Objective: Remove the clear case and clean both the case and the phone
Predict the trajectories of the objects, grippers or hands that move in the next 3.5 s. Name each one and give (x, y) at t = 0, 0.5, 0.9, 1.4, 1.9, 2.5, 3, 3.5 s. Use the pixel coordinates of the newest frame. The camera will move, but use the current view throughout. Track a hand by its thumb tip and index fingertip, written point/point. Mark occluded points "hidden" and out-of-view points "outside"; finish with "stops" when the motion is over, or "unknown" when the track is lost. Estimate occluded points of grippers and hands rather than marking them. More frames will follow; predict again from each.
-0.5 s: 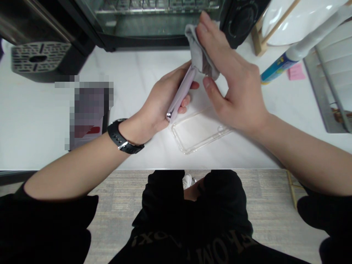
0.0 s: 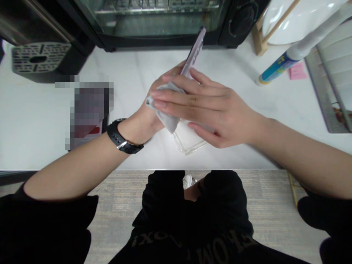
gray cleaning cloth: (166, 109) (184, 72) (199, 51) (169, 98) (184, 71) (190, 60) (163, 112) (193, 60)
right hand: (194, 123)/(158, 107) (201, 96)/(175, 61) (200, 90)/(196, 28) (195, 118)/(160, 95) (199, 98)/(173, 60) (197, 94)/(186, 43) (192, 129)/(154, 117) (202, 88)/(187, 47)

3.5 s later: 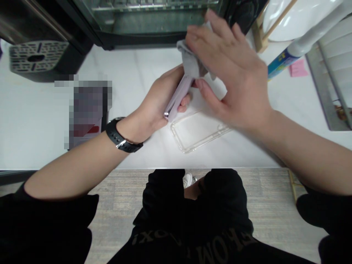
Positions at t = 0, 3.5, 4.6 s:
pale purple smartphone: (186, 79) (188, 71) (175, 89)
gray cleaning cloth: (193, 57) (205, 62) (187, 86)
left hand: (191, 68)/(190, 80) (204, 87)/(200, 51) (203, 69)/(202, 37)
right hand: (202, 86)/(186, 44) (215, 96)/(189, 19) (201, 111)/(167, 58)

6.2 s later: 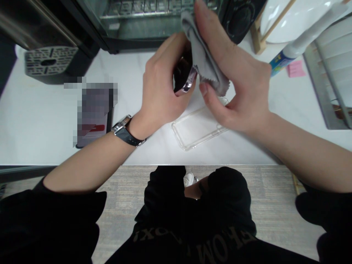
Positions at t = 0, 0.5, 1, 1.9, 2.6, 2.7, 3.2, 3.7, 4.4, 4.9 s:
pale purple smartphone: (190, 70) (196, 54) (203, 38) hidden (194, 69) (194, 69) (207, 43) (178, 80) (192, 72) (208, 49)
gray cleaning cloth: (203, 57) (185, 80) (182, 88) (182, 92) (210, 54) (211, 54) (189, 89) (195, 84) (208, 59) (206, 62)
left hand: (210, 82)/(191, 70) (204, 68)/(199, 45) (204, 59)/(201, 56) unknown
right hand: (215, 92)/(190, 14) (201, 108)/(169, 63) (207, 104)/(173, 76) (204, 105)/(168, 81) (218, 83)/(197, 16) (220, 84)/(198, 17) (212, 102)/(178, 74) (215, 92)/(181, 58) (220, 84)/(199, 22) unknown

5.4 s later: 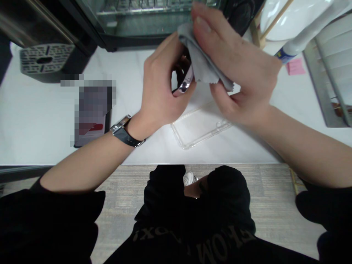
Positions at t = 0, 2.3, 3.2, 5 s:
pale purple smartphone: (189, 75) (212, 43) hidden (188, 83)
gray cleaning cloth: (202, 62) (184, 90) (189, 101) (201, 63)
left hand: (204, 87)/(192, 67) (203, 62)/(209, 55) (211, 76)/(213, 66) (201, 58)/(198, 84)
right hand: (220, 90)/(189, 29) (203, 102)/(171, 90) (199, 112)/(176, 91) (214, 74)/(190, 43)

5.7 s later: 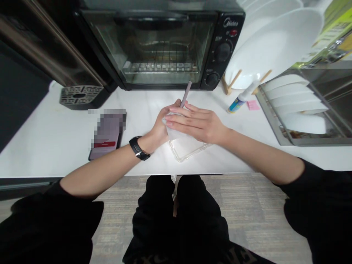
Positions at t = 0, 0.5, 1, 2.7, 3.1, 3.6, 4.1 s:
pale purple smartphone: (184, 99) (184, 108) (184, 118) (182, 115) (184, 111) (182, 116) (179, 121)
gray cleaning cloth: (175, 126) (191, 105) (191, 101) (190, 105) (191, 98) (176, 129) (185, 112)
right hand: (185, 130)/(165, 127) (202, 111)/(187, 94) (200, 111)/(186, 91) (200, 109)/(183, 93) (202, 107)/(187, 86) (188, 132)/(167, 130) (195, 117)/(177, 107)

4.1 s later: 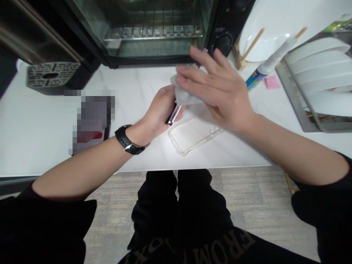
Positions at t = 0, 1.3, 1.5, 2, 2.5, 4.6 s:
pale purple smartphone: (179, 105) (183, 88) (185, 91) (182, 98) (186, 86) hidden
gray cleaning cloth: (188, 89) (183, 98) (195, 74) (189, 87) (179, 105) (180, 98)
right hand: (201, 97)/(176, 82) (195, 102)/(173, 89) (208, 83)/(184, 55) (203, 92)/(178, 73) (195, 107)/(170, 96) (195, 110)/(169, 89)

